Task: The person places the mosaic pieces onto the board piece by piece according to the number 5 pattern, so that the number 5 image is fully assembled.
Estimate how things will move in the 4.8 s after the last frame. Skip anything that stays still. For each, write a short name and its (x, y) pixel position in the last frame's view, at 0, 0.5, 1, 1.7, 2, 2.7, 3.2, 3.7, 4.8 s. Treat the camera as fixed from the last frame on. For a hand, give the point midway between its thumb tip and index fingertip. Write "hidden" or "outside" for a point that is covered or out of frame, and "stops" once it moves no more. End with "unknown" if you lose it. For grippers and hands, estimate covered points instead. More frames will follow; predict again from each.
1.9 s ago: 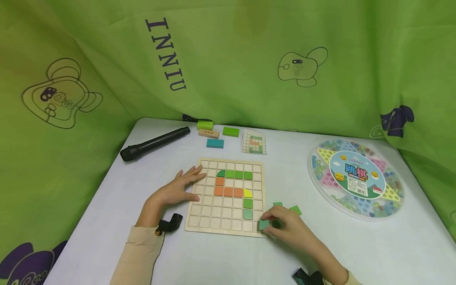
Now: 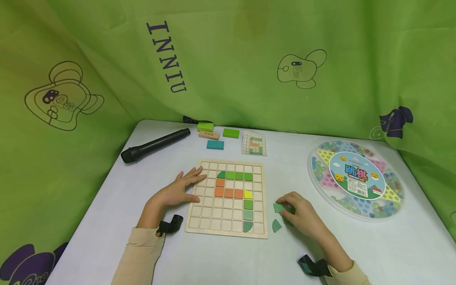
mint green square mosaic tile: (279, 207) (251, 220) (237, 225) stops
bright green square mosaic tile: (296, 211) (296, 211) (296, 211) (296, 212) (296, 212) (241, 222) (226, 224) stops
teal quarter-circle mosaic tile: (276, 226) (276, 226) (276, 226) (276, 226) (276, 226) (276, 226) (276, 226) hidden (265, 222)
right hand: (279, 209) (252, 222) (236, 229) (294, 213) (296, 213) (242, 223) (225, 227) (254, 223) (263, 224)

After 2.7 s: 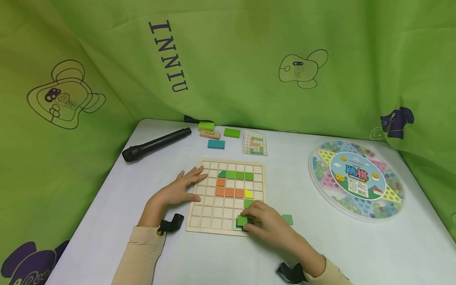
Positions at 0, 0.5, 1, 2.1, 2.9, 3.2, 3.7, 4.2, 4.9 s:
bright green square mosaic tile: (242, 221) (227, 224) stops
teal quarter-circle mosaic tile: (277, 225) (277, 225) hidden (266, 221) (219, 221) stops
right hand: (242, 223) (226, 226) (255, 223) (264, 224) (215, 224) (213, 224) (216, 224) (265, 215) (284, 219)

